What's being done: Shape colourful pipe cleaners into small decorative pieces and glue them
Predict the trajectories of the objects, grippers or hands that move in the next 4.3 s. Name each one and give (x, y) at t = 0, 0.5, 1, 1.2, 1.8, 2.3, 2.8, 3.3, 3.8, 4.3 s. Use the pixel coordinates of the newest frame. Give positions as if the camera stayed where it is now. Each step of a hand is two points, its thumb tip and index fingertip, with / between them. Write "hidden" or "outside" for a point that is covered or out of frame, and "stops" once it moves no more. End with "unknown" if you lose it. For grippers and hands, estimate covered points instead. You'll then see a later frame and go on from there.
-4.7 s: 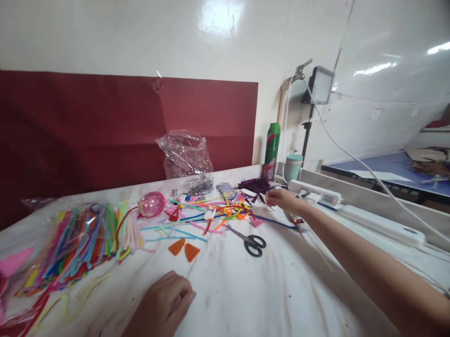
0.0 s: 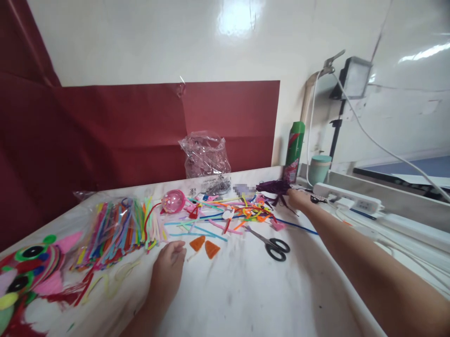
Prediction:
short white stick: hidden hidden hidden hidden (184, 258) (187, 257) (188, 258) (201, 235) hidden hidden
torn white paper sheet: (280, 207) (280, 207) (288, 205) (286, 191) (278, 172) (272, 168) (277, 157) (302, 140) (265, 225) (206, 278)
left hand: (183, 250)/(185, 247) (188, 253)/(188, 249) (188, 255)/(189, 250) (188, 255)/(189, 251) (190, 257)/(191, 253) (191, 257)/(193, 254) (192, 258)/(193, 253) (206, 240)/(203, 235) (216, 214)/(216, 215) (211, 226)/(213, 224)

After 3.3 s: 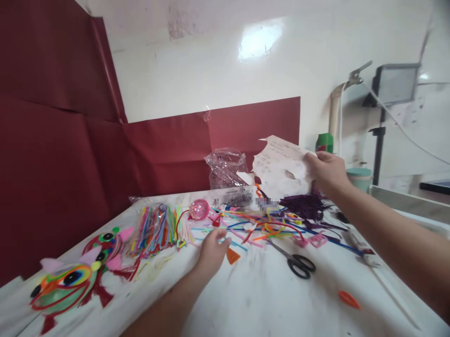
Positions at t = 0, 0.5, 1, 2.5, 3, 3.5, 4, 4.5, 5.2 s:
torn white paper sheet: (280, 169) (258, 216) (229, 246) (197, 224) (244, 307) (256, 329) (255, 326) stops
bent orange pipe cleaner: (243, 252) (243, 252) (243, 252) (243, 252) (225, 256) (209, 260) (193, 264) (241, 252) (239, 263)
left hand: (226, 243)/(223, 240) (235, 222)/(235, 223) (230, 232)/(232, 231) (193, 207)/(197, 210) (202, 250)/(208, 255) (199, 257)/(205, 260) (187, 262)/(190, 263) (234, 260)/(234, 262) (237, 262)/(233, 269)
right hand: (305, 157)/(304, 162) (274, 194)/(274, 192) (237, 246)/(233, 238) (266, 212)/(266, 213) (248, 251)/(255, 259) (256, 266)/(255, 272) (244, 267)/(236, 270) (239, 255)/(240, 258) (239, 258)/(239, 263)

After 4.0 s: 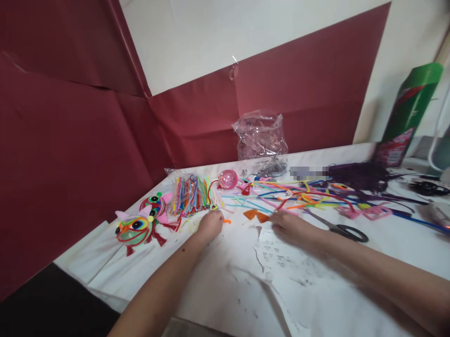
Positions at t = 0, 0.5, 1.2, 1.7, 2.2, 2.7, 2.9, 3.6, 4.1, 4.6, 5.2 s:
bent orange pipe cleaner: (226, 221) (274, 215) (272, 223) (270, 220) (265, 222) (263, 221) (264, 222) (267, 228) (269, 226) (272, 234) (275, 235)
left hand: (220, 219)/(223, 220) (268, 220)/(268, 222) (272, 221)/(268, 227) (269, 221)/(266, 223) (262, 216)/(261, 215) (255, 212)/(257, 216) (264, 220)/(263, 221) (266, 223)/(266, 231) (267, 226)/(269, 229) (264, 227)/(268, 233) (259, 217)/(261, 223)
right hand: (278, 227)/(268, 229) (275, 216)/(275, 219) (276, 218)/(274, 222) (285, 208)/(286, 215) (273, 227)/(273, 227) (279, 219)/(281, 226) (279, 217)/(280, 224) (275, 224)/(273, 229) (273, 223)/(274, 231) (271, 228)/(277, 235) (275, 221)/(277, 231)

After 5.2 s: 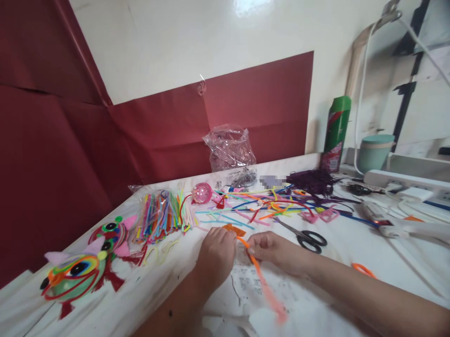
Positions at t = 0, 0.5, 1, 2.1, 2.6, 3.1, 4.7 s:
bent orange pipe cleaner: (250, 255) (247, 239) (245, 238) (240, 257) (250, 250) (247, 262) (237, 243)
left hand: (232, 239)/(235, 245) (238, 246)/(241, 248) (237, 243)/(239, 246) (241, 249)/(241, 256) (241, 250)/(242, 262) (239, 249)/(239, 259) (203, 243)/(201, 251)
right hand: (247, 243)/(250, 252) (249, 238)/(254, 244) (250, 235)/(252, 244) (250, 244)/(248, 244) (250, 244)/(260, 257) (247, 245)/(262, 260) (267, 246)/(279, 253)

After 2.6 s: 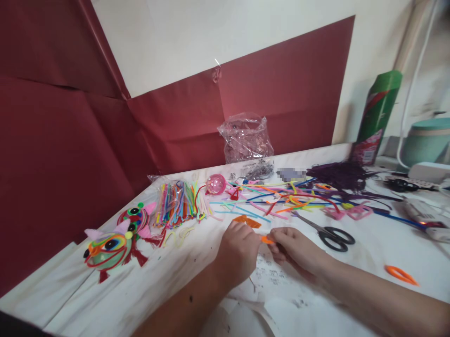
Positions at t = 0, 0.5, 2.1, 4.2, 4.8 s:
bent orange pipe cleaner: (266, 241) (261, 253) (253, 242) (237, 223) (246, 206)
left hand: (257, 240)/(258, 251) (255, 239)/(255, 249) (219, 231)/(216, 238) (224, 227)/(223, 235) (216, 208)/(212, 214)
right hand: (267, 235)/(277, 249) (264, 236)/(279, 251) (285, 239)/(297, 246) unknown

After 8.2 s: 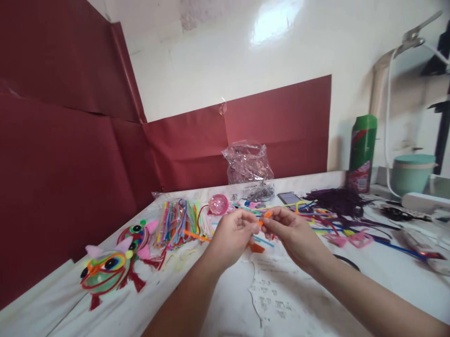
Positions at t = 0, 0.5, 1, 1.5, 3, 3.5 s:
long orange pipe cleaner: (229, 236) (258, 226) (262, 222) (210, 209) (222, 249) (217, 245)
left hand: (261, 226)/(263, 225) (282, 248)/(288, 261) (258, 224)/(261, 233) (257, 228)/(261, 232) (259, 251)/(261, 258) (263, 265)/(267, 275)
right hand: (262, 218)/(266, 220) (275, 208)/(276, 211) (270, 220)/(267, 223) (267, 223)/(276, 236) (263, 248)/(265, 258) (275, 270)/(276, 283)

